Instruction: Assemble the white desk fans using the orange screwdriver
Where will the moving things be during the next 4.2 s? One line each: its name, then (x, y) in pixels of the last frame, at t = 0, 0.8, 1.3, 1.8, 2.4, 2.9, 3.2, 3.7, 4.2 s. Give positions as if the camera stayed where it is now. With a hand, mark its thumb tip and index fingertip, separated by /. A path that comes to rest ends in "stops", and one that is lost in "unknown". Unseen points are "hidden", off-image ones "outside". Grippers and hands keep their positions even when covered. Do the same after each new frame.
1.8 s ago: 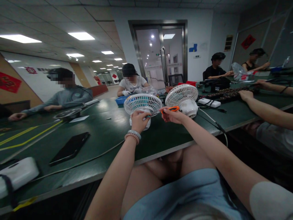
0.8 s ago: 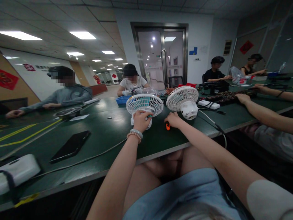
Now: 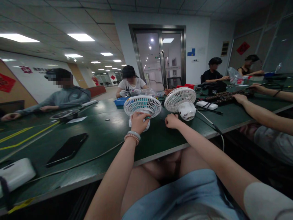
left hand: (149, 119)/(150, 116) (145, 120)/(145, 113) (128, 121)/(130, 125) unknown
right hand: (167, 125)/(167, 126) (150, 112)/(151, 116) (148, 117)/(150, 120) (149, 127)/(149, 121) (151, 128)/(149, 123) (149, 128)/(148, 121) stops

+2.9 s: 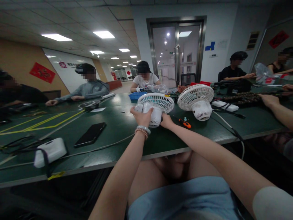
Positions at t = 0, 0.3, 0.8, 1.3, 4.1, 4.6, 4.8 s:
white fan with teal blades: (155, 108) (155, 108) (155, 108) (154, 108) (149, 106) stops
left hand: (152, 109)/(135, 106) (154, 109)/(137, 104) (153, 108)/(137, 102) (151, 108)/(135, 104) (130, 112)/(126, 109) stops

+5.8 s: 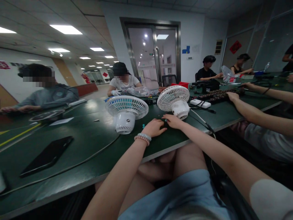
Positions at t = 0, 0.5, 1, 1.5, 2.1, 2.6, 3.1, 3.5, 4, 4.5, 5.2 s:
orange and black screwdriver: (164, 124) (155, 124) (147, 125) stops
small teal fan knob: hidden hidden hidden (166, 118) (165, 115) (167, 115) (169, 114) (170, 113) (170, 112) stops
left hand: (166, 130)/(164, 128) (160, 122)/(159, 121) (165, 118)/(166, 113) (167, 120)/(168, 118) (167, 116)/(167, 115) (169, 114)/(171, 112) (170, 115)/(172, 112) stops
right hand: (168, 121)/(161, 118) (168, 121)/(163, 118) (169, 118)/(163, 114) (174, 116)/(181, 102) (173, 116)/(181, 104) (176, 94)/(173, 94) (178, 101)/(177, 103) stops

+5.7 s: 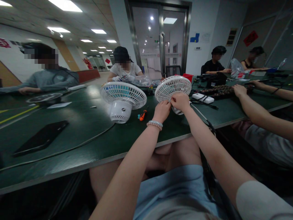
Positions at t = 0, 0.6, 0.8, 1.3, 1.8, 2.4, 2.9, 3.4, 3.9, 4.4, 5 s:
left hand: (170, 107)/(171, 106) (163, 110)/(166, 108) (166, 112)/(168, 112) (165, 113)/(167, 113) (165, 106)/(167, 105) (167, 107)/(169, 106) (167, 107)/(169, 106) (168, 108)/(169, 108) (168, 113)/(169, 109) (167, 114)/(169, 109) (149, 114)/(147, 110)
right hand: (173, 100)/(173, 101) (170, 107)/(171, 105) stops

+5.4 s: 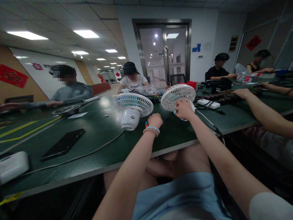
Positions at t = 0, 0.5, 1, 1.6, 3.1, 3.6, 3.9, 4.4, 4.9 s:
orange and black screwdriver: (148, 123) (160, 115) (160, 116) (161, 116) (160, 114) stops
left hand: (159, 121)/(158, 119) (160, 117)/(162, 114) (160, 118)/(163, 114) (161, 118)/(164, 115) (158, 116)/(160, 114) (160, 115)/(159, 113) (159, 111)/(157, 107) (160, 111)/(158, 113) (159, 111)/(158, 113)

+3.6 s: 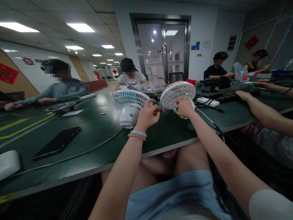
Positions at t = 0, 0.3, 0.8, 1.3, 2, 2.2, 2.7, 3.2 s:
left hand: (159, 113)/(159, 111) (158, 108)/(157, 105) (159, 109)/(157, 110) (159, 108)/(157, 110) (151, 107)/(152, 104) stops

